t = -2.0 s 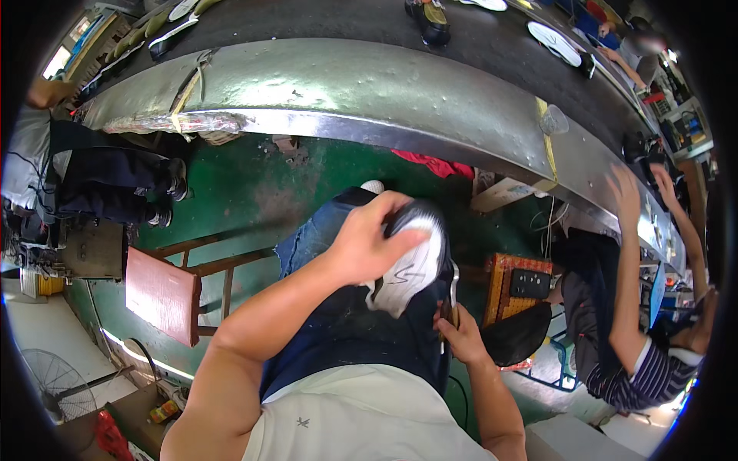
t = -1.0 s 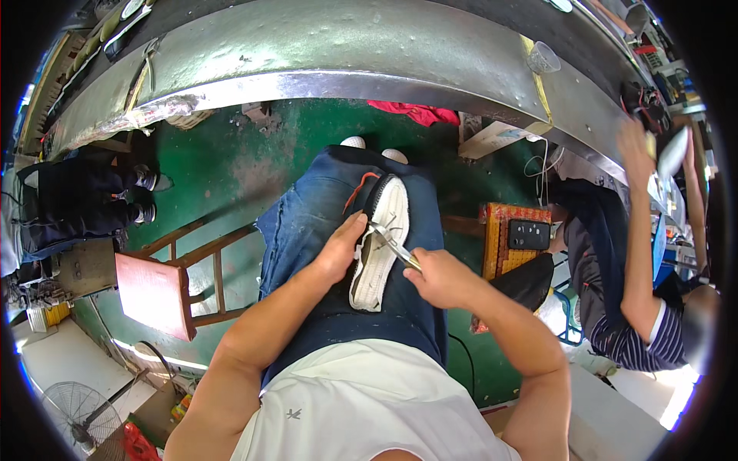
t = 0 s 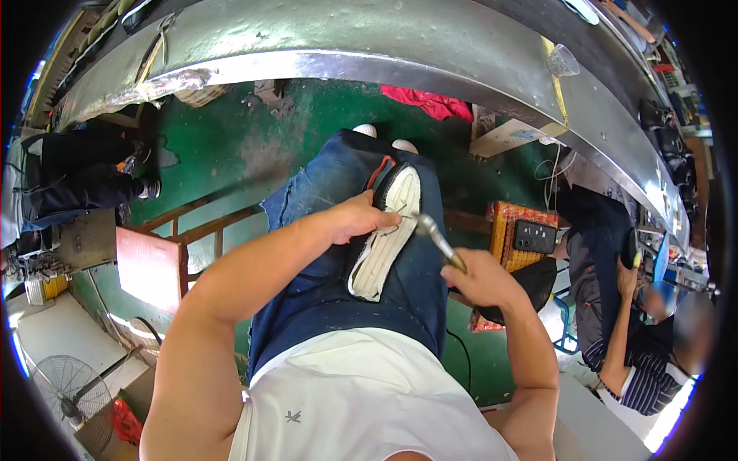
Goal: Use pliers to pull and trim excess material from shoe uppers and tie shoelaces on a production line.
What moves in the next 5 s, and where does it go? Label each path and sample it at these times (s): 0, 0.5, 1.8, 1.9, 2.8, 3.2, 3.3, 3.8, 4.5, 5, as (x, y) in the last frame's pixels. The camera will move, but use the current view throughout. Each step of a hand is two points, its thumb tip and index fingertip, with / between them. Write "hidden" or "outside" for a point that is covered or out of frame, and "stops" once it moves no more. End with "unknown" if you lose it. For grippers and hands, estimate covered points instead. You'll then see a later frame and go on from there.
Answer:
black shoe with orange laces: (384, 234) (386, 234) (397, 234) (396, 234) (382, 230) (383, 224) (382, 221) (381, 222) (376, 214) (378, 217)
yellow-handled lasting pliers: (442, 243) (399, 267) (402, 272) (402, 273) (496, 58) stops
left hand: (401, 220)/(390, 209) (403, 222)/(390, 205) (381, 277)/(360, 218) (381, 277)/(360, 217) (359, 207)/(368, 214) (375, 225)/(378, 210) (382, 237)/(386, 220) (359, 167)/(366, 183) (370, 218)/(380, 203) (335, 227)/(340, 194)
right hand: (445, 275)/(451, 272) (410, 285)/(414, 274) (404, 293)/(419, 292) (403, 294)/(418, 293) (422, 197)/(431, 179) (394, 260)/(403, 269) (409, 241)/(424, 253) (409, 227)/(412, 248) (399, 209)/(387, 212) (409, 203)/(405, 191)

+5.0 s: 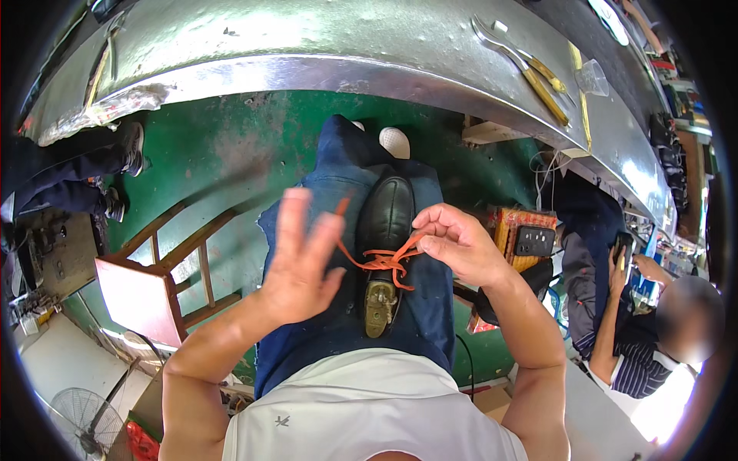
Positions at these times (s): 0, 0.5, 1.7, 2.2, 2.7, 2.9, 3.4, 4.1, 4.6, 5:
black shoe with orange laces: (385, 256) (383, 255) (389, 253) (395, 248) (394, 258) (394, 258) (399, 262) (397, 249) (552, 100) outside
left hand: (335, 264)/(340, 232) (339, 255)/(330, 267) (377, 265)/(405, 262) (327, 249)/(338, 220) (353, 275)/(348, 280) (369, 284)/(382, 279) (403, 271)/(415, 262) (355, 273)/(353, 253) (271, 118)/(281, 103) outside
right hand: (420, 242)/(414, 225) (443, 268)/(445, 266) (391, 270)/(382, 271) (432, 257)/(433, 254) (446, 255)/(448, 254) (419, 256)/(417, 254) (403, 272)/(403, 281) (377, 305)/(421, 245) (597, 156)/(554, 99) outside

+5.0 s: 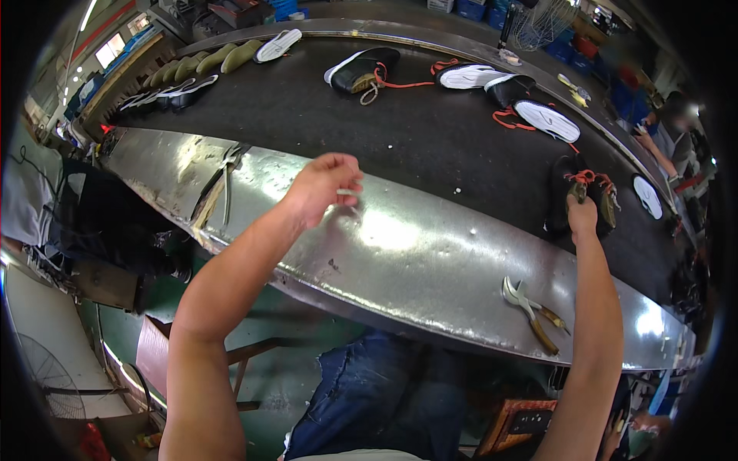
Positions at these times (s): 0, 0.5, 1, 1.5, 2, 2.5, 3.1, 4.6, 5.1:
black shoe with orange laces: (567, 194) (579, 205) stops
black shoe with orange laces and rope loop: (362, 70) (363, 70) (411, 64) (411, 64) (411, 64) (418, 71) (314, 245) (368, 443) (369, 444)
yellow-handled lasting pliers: (530, 310) (530, 310) (530, 310) (530, 310) (519, 313) (513, 310) (503, 320) (400, 456) (399, 456)
left hand: (353, 164)/(356, 164) (337, 67)/(318, 84) (390, 158)/(383, 152) (365, 173)/(352, 168) (377, 114)/(360, 101) (398, 78)/(376, 59) (324, 304)/(321, 270) (374, 416)/(380, 388) (374, 417)/(383, 391)
right hand: (567, 193)/(571, 196) (504, 333)/(528, 294) (502, 325)/(526, 289) (505, 311)/(528, 292) (518, 342)/(534, 315) (515, 332)/(526, 314) (498, 350)/(513, 323) outside/(390, 457) outside/(386, 458)

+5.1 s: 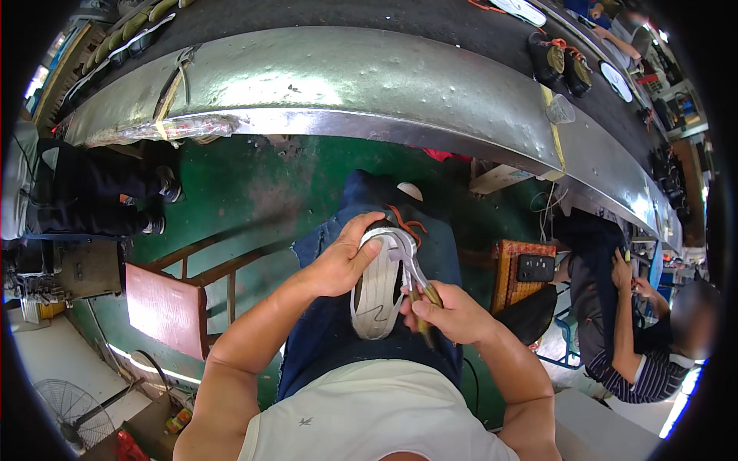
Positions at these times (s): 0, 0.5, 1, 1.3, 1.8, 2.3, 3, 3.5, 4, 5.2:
black shoe with orange laces and rope loop: (381, 280) (379, 284) (377, 282) (386, 293) (392, 287) (402, 283) (404, 288) (420, 287) (410, 280) (413, 277)
yellow-handled lasting pliers: (417, 282) (412, 287) (414, 259) (417, 229) (412, 221) (439, 274) (443, 275) (436, 312) (418, 315) (438, 264)
left hand: (377, 245)/(380, 217) (376, 252)/(382, 224) (379, 248)/(381, 215) (388, 298)/(385, 247) (395, 287)/(371, 244) (378, 282)/(391, 274) (384, 301)/(401, 276) (399, 318)/(395, 267) (373, 260)/(388, 258) (405, 288)/(415, 256)
right hand: (414, 303)/(404, 301) (420, 305)/(427, 293) (414, 284)/(418, 277) (411, 255)/(401, 241) (414, 238)/(402, 239) (413, 299)/(418, 284) (423, 297)/(426, 284) (451, 332)/(447, 302) (418, 335)/(424, 324) (442, 277)/(448, 269)

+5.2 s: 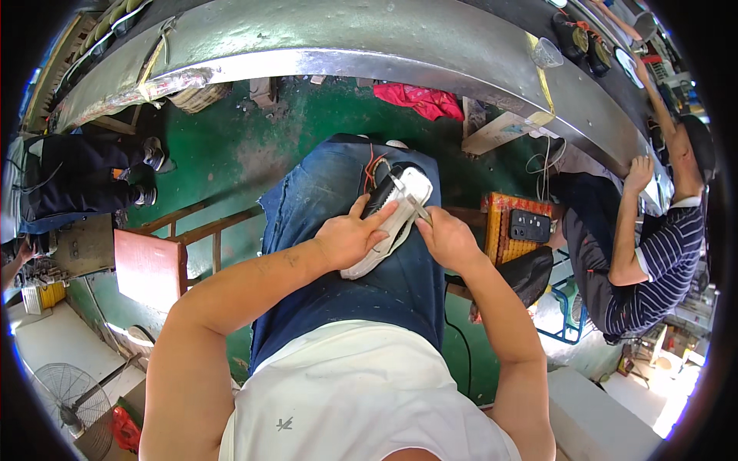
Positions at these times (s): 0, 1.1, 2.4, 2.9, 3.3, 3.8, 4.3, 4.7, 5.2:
black shoe with orange laces and rope loop: (389, 221) (392, 200) (386, 228) (388, 232) (387, 233) (389, 234) (387, 232) (396, 237) (388, 232)
yellow-handled lasting pliers: (417, 209) (449, 251) (409, 248) (431, 217) (407, 259) (410, 276) (394, 280) (405, 294) (403, 258)
left hand: (381, 234)/(392, 200) (406, 190)/(388, 146) (395, 208)/(389, 193) (404, 219)/(387, 204) (404, 220)/(391, 206) (398, 229)/(384, 205) (390, 240)/(381, 201) (376, 270)/(367, 219) (374, 269)/(361, 217)
right hand: (421, 223)/(429, 215) (440, 270)/(435, 261) (405, 266)/(398, 266) (435, 235)/(438, 247) (422, 282)/(426, 252) (416, 297)/(423, 290) (410, 298)/(415, 285) (412, 313)/(423, 306) (408, 273)/(416, 268)

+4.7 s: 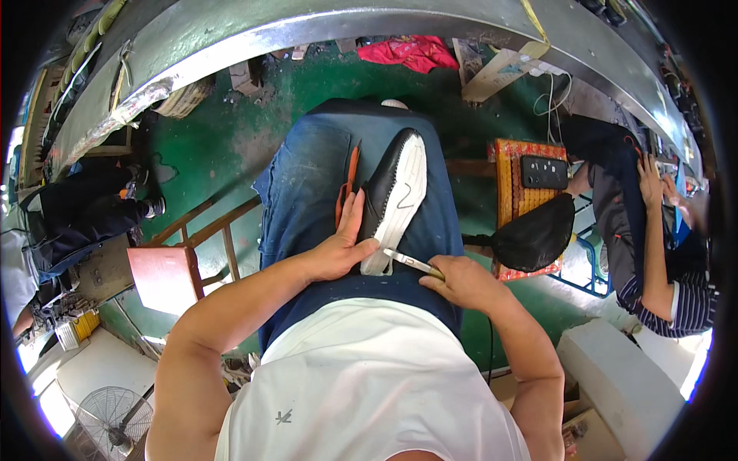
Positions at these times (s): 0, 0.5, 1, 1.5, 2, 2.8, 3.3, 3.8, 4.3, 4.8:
black shoe with orange laces and rope loop: (393, 202) (385, 197) (366, 182) (369, 192) (354, 180) (341, 170) (359, 179) stops
yellow-handled lasting pliers: (412, 263) (402, 224) (473, 126) (459, 0) stops
left hand: (377, 241)/(360, 187) (376, 240)/(355, 186) (399, 201)/(368, 138) (338, 165)/(342, 156) (337, 163)/(349, 168) (362, 179)/(363, 181) (299, 163)/(311, 168) (328, 186)/(327, 188) (346, 171)/(360, 163) (336, 191)/(331, 190)
right hand: (422, 283)/(435, 273) (409, 240)/(419, 233) (474, 147)/(468, 152) (415, 148)/(425, 121) (402, 166)/(410, 138) (357, 87)/(362, 108) (396, 149)/(389, 147) (429, 168)/(425, 169) (374, 168)/(374, 167) (397, 179)/(403, 178)

